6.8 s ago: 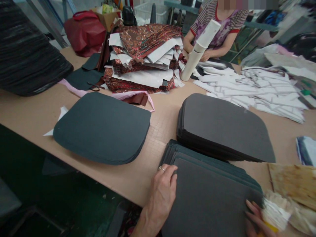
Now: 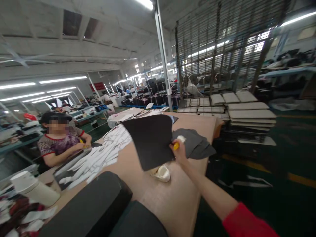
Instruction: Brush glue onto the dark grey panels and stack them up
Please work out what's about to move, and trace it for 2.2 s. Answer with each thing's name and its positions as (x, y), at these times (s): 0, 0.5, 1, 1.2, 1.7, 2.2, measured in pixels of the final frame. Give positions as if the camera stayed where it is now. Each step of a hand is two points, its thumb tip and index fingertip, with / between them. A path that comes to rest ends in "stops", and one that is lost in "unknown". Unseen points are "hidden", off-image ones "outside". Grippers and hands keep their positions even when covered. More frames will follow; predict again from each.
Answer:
yellow-handled glue brush: (178, 144) (155, 167) (112, 210) outside outside (150, 216)
dark grey panel with green backing: (151, 140) (182, 147) stops

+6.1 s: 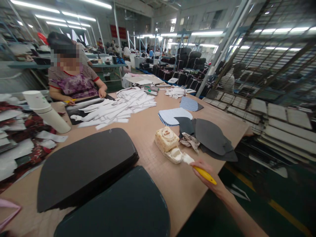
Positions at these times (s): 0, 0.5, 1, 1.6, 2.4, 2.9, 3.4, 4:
yellow-handled glue brush: (197, 169) (151, 166) (62, 161) (23, 185) (64, 136) (80, 130) (127, 118) (134, 136)

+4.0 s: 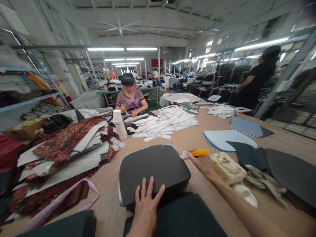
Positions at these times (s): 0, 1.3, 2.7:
yellow-handled glue brush: (194, 153) hidden (205, 151)
dark grey panel: (152, 170) (152, 170) (145, 163)
left hand: (147, 213)/(163, 187) (128, 195)/(136, 178) (134, 183)/(142, 180)

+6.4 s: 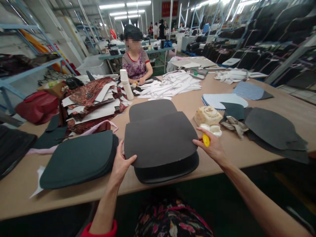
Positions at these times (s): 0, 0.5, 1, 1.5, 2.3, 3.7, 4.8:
yellow-handled glue brush: (205, 138) (208, 148) (203, 147) (201, 147) (199, 146) (201, 148) (195, 155)
dark grey panel: (160, 140) (166, 150) (165, 150) (164, 150) (163, 150) (164, 150) (163, 153)
left hand: (137, 154)/(123, 140) (145, 162)/(129, 149) (144, 161)/(129, 148) (144, 162)/(130, 148) (143, 162)/(139, 148) (142, 164)/(140, 152) (137, 168)/(138, 156)
right hand: (193, 140)/(196, 129) (197, 151)/(198, 141) (194, 150)/(195, 141) (193, 151)/(193, 141) (193, 152)/(191, 141) (194, 152)/(192, 144) (189, 157)/(189, 153)

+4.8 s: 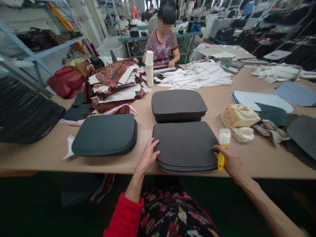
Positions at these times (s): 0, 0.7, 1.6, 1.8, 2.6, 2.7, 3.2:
yellow-handled glue brush: (223, 151) (222, 150) (223, 153) (225, 153) (227, 149) stops
dark grey panel: (185, 144) (185, 144) (184, 146) (185, 142) (193, 132) (194, 132) (190, 136)
left hand: (158, 152)/(159, 141) (158, 152)/(158, 142) (166, 141)/(167, 137) (194, 128)/(197, 124) (203, 121)/(203, 123) (203, 121)/(203, 123) (201, 123)/(202, 121)
right hand: (215, 153)/(213, 149) (214, 153)/(213, 149) (217, 154)/(212, 149) (216, 154)/(214, 148) (220, 151)/(217, 145) (222, 151)/(219, 145) (220, 153)/(217, 147)

